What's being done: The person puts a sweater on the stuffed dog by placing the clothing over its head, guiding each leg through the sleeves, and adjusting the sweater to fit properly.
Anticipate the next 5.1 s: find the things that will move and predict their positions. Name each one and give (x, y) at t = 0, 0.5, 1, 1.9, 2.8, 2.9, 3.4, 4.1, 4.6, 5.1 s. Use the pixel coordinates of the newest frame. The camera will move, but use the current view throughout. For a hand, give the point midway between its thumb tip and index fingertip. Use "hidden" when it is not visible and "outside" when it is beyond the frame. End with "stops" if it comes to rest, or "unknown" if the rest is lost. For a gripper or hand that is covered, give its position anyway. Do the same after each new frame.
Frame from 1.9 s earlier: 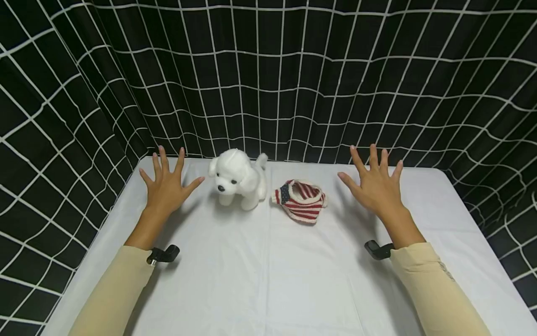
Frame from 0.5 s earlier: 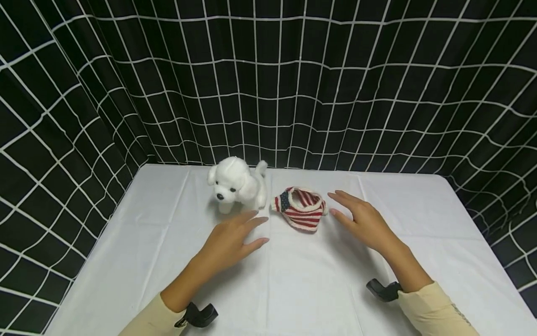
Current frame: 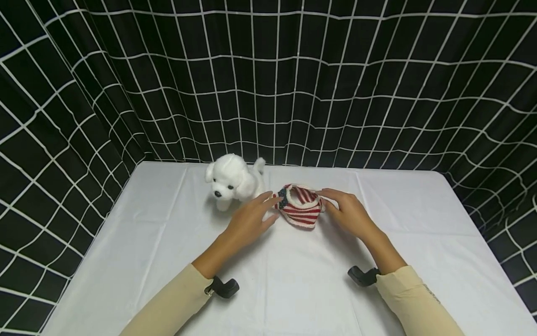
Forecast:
small American flag knit sweater: (300, 206) (300, 207) (300, 212) (293, 206) (242, 168) (238, 166) (231, 161) (231, 166) stops
left hand: (290, 203) (296, 194) (296, 198) (282, 192) (234, 147) (231, 144) (226, 140) (225, 147) (219, 153) (229, 159)
right hand: (327, 194) (326, 197) (325, 200) (324, 190) (279, 159) (275, 159) (269, 157) (279, 172) (264, 174) (262, 173)

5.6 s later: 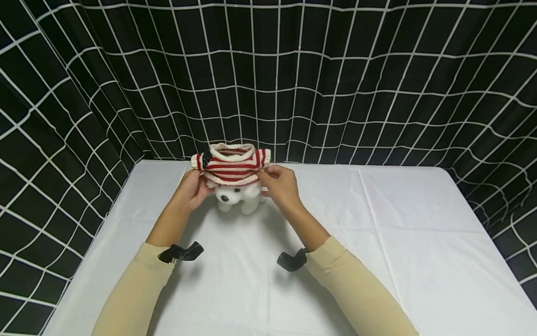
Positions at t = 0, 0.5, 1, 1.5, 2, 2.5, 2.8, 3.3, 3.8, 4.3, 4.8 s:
white stuffed dog: (237, 191) (237, 191) (237, 191) (227, 194) (234, 176) stops
small American flag knit sweater: (232, 166) (232, 176) (229, 171) (229, 171) (234, 188) (233, 186) (234, 186) (234, 191) (233, 188) (233, 191) (234, 194)
left hand: (227, 163) (223, 177) (221, 182) (235, 191) (234, 192) (227, 182) (227, 184) (229, 193) (212, 169) (237, 166) (236, 172)
right hand: (271, 173) (274, 186) (266, 173) (250, 185) (251, 207) (276, 178) (270, 191) (273, 202) (283, 172) (260, 168) (264, 170)

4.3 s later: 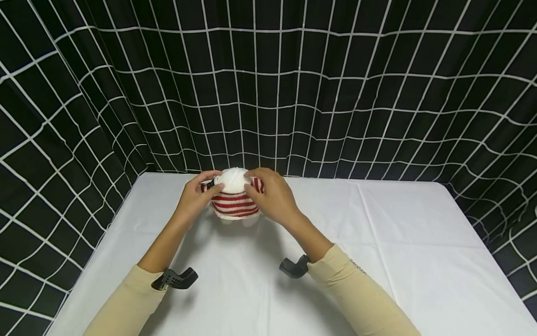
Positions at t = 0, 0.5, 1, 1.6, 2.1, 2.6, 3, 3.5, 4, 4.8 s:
white stuffed dog: (234, 185) (235, 188) (237, 193) (240, 195) (241, 197) (240, 192) (236, 191) (235, 192) (236, 194) (239, 192)
small American flag knit sweater: (234, 203) (235, 205) (238, 213) (238, 218) (241, 219) (240, 214) (237, 213) (236, 215) (237, 219) (239, 215)
left hand: (238, 177) (237, 183) (239, 190) (240, 196) (240, 198) (237, 191) (242, 202) (248, 206) (250, 215) (230, 198)
right hand: (261, 180) (265, 181) (265, 186) (269, 191) (271, 193) (272, 189) (259, 177) (252, 182) (254, 180) (278, 174)

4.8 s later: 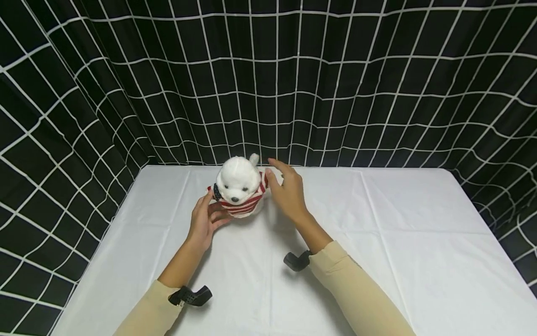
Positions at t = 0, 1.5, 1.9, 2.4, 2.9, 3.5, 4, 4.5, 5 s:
white stuffed dog: (240, 184) (240, 184) (240, 184) (242, 184) (254, 191) (278, 219) (287, 221) (286, 223) (283, 226)
small American flag knit sweater: (241, 206) (242, 206) (244, 204) (245, 204) (254, 205) (277, 210) (287, 203) (285, 204) (280, 203)
left hand: (231, 190) (238, 177) (238, 178) (241, 184) (253, 182) (274, 194) (274, 197) (273, 205) (277, 206)
right hand: (278, 165) (277, 176) (280, 179) (274, 183) (279, 180) (301, 195) (309, 201) (313, 200) (292, 199)

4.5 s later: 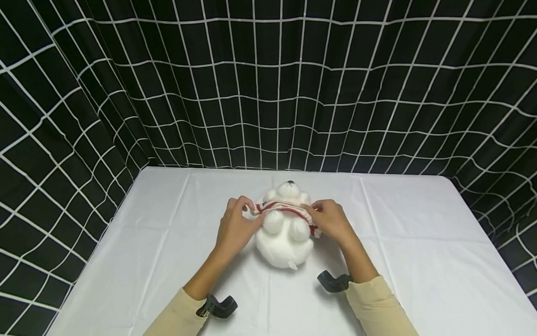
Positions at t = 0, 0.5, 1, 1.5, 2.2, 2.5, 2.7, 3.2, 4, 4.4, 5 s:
small American flag knit sweater: (285, 208) (280, 207) (279, 209) (276, 209) (277, 214) (277, 212) (276, 212) (274, 215) (272, 219) stops
left hand: (273, 209) (276, 210) (275, 203) (278, 209) (279, 215) (275, 218) (274, 223) (269, 202) (273, 211) stops
right hand: (313, 204) (292, 203) (289, 205) (289, 206) (291, 211) (289, 210) (290, 210) (293, 209) (286, 211) (294, 211) (290, 212)

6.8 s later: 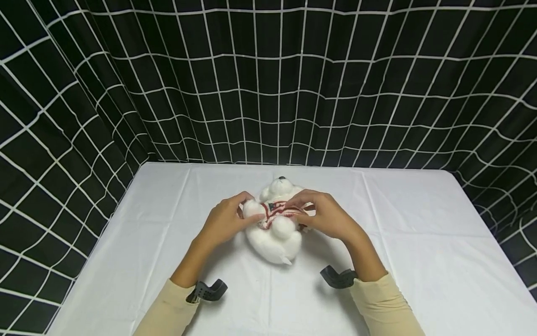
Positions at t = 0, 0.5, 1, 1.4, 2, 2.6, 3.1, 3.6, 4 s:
small American flag knit sweater: (279, 211) (280, 208) (280, 214) (282, 219) (285, 220) (282, 219) (280, 214) stops
left hand: (272, 207) (283, 213) (292, 211) (287, 215) (294, 214) (286, 213) (283, 212) (288, 210) (284, 208)
right hand: (299, 208) (303, 205) (295, 212) (300, 208) (313, 213) (307, 213) (306, 208) (301, 206) (305, 203)

